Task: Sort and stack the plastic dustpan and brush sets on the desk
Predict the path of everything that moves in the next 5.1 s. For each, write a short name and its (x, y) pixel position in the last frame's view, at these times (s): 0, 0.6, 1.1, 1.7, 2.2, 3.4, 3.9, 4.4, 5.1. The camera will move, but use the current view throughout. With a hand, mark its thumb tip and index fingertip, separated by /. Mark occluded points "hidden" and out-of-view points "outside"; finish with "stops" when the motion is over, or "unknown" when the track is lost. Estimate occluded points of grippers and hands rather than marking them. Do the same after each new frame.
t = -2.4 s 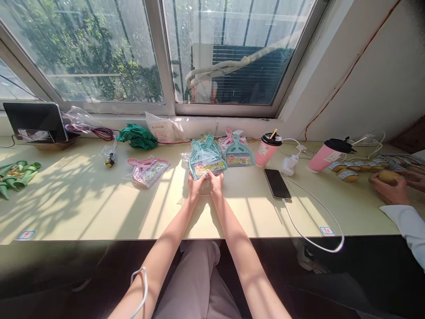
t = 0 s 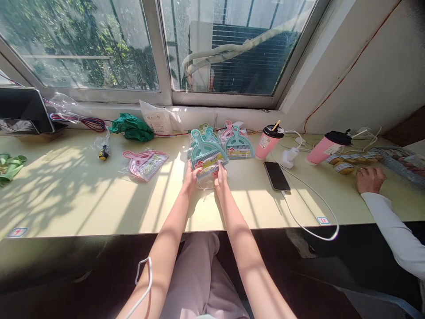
bagged teal dustpan and brush set: (207, 157) (211, 157) (201, 156) (211, 166) (212, 167) (226, 165) (227, 163) (223, 168) (222, 170)
left hand: (203, 167)/(197, 157) (211, 168)/(208, 163) (199, 168)/(195, 161) (204, 176)/(203, 170) (205, 175)/(203, 170) (220, 183)/(211, 159) (212, 165)/(211, 169) (215, 173)/(207, 160) (205, 180)/(207, 183)
right hand: (218, 158)/(214, 159) (222, 159)/(221, 160) (224, 154)/(220, 160) (229, 174)/(226, 172) (228, 175)/(231, 180) (237, 172)/(239, 173) (235, 174)/(235, 174) stops

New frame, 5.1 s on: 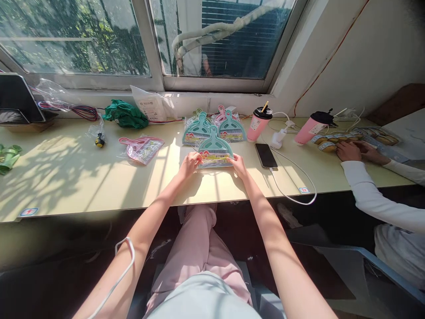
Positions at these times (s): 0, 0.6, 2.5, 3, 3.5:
bagged teal dustpan and brush set: (215, 152) (215, 152) (207, 157) (157, 129) (142, 147)
left hand: (200, 162)/(202, 164) (207, 169)/(204, 167) unknown
right hand: (225, 156)/(226, 157) (225, 156)/(226, 158) (217, 160)/(215, 158) (224, 153)/(218, 156) (222, 155)/(217, 158)

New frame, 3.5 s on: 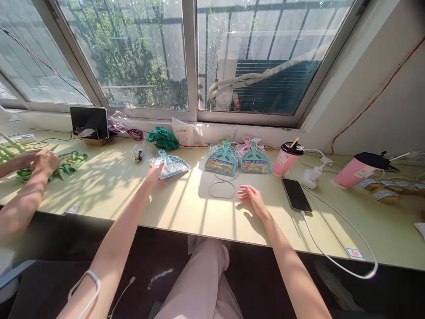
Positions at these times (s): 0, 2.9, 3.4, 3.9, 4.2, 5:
clear plastic packaging bag: (222, 160) (222, 166) (220, 164) (221, 168) (221, 167) (223, 170)
left hand: (166, 163)/(156, 162) (214, 168)/(214, 164) (212, 168)/(214, 167) unknown
right hand: (245, 185)/(239, 188) (223, 177)/(221, 181) (224, 173)/(223, 180) (231, 172)/(232, 173) stops

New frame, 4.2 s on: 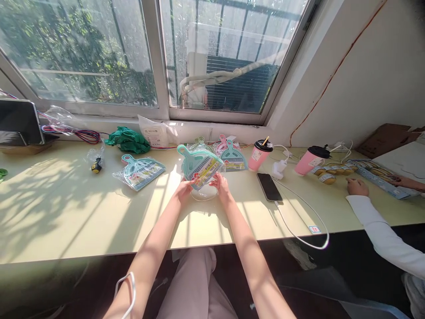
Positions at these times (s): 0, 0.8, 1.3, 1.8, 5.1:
teal plastic dustpan: (200, 165) (203, 168) (202, 167) (205, 168) (203, 176)
small teal hand brush: (199, 163) (201, 165) (200, 165) (203, 167) (207, 172)
clear plastic packaging bag: (201, 171) (204, 174) (203, 174) (205, 174) (141, 167)

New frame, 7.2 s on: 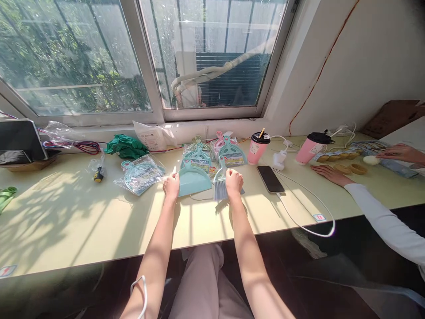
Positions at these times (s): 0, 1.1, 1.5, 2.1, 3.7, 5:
teal plastic dustpan: hidden (206, 180) (206, 180) (207, 181) hidden (201, 170)
small teal hand brush: (222, 182) (208, 175) (207, 175) (207, 176) hidden (200, 167)
right hand: (230, 170)/(226, 174) (221, 166)/(221, 170) (215, 167)/(217, 165) (214, 169)/(215, 169) (216, 167)/(218, 164) (205, 175)/(208, 173)

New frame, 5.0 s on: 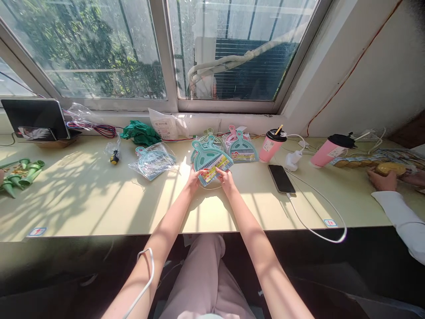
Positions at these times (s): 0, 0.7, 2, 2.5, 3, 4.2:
teal plastic dustpan: (211, 161) (219, 159) (227, 158) (235, 153) (216, 164) (217, 159)
small teal hand brush: (211, 159) (217, 156) (227, 155) (236, 150) (215, 161) (216, 156)
clear plastic packaging bag: (153, 159) hidden (174, 183) (186, 164) (183, 172) (195, 136)
colorful paper label card: (214, 168) (223, 166) (230, 165) (239, 161) (222, 169) (221, 165)
right hand: (215, 167)/(218, 165) (223, 165)/(227, 164) (232, 161)/(231, 160) (234, 162)/(235, 159) (220, 168)/(224, 165) (220, 166)/(224, 162)

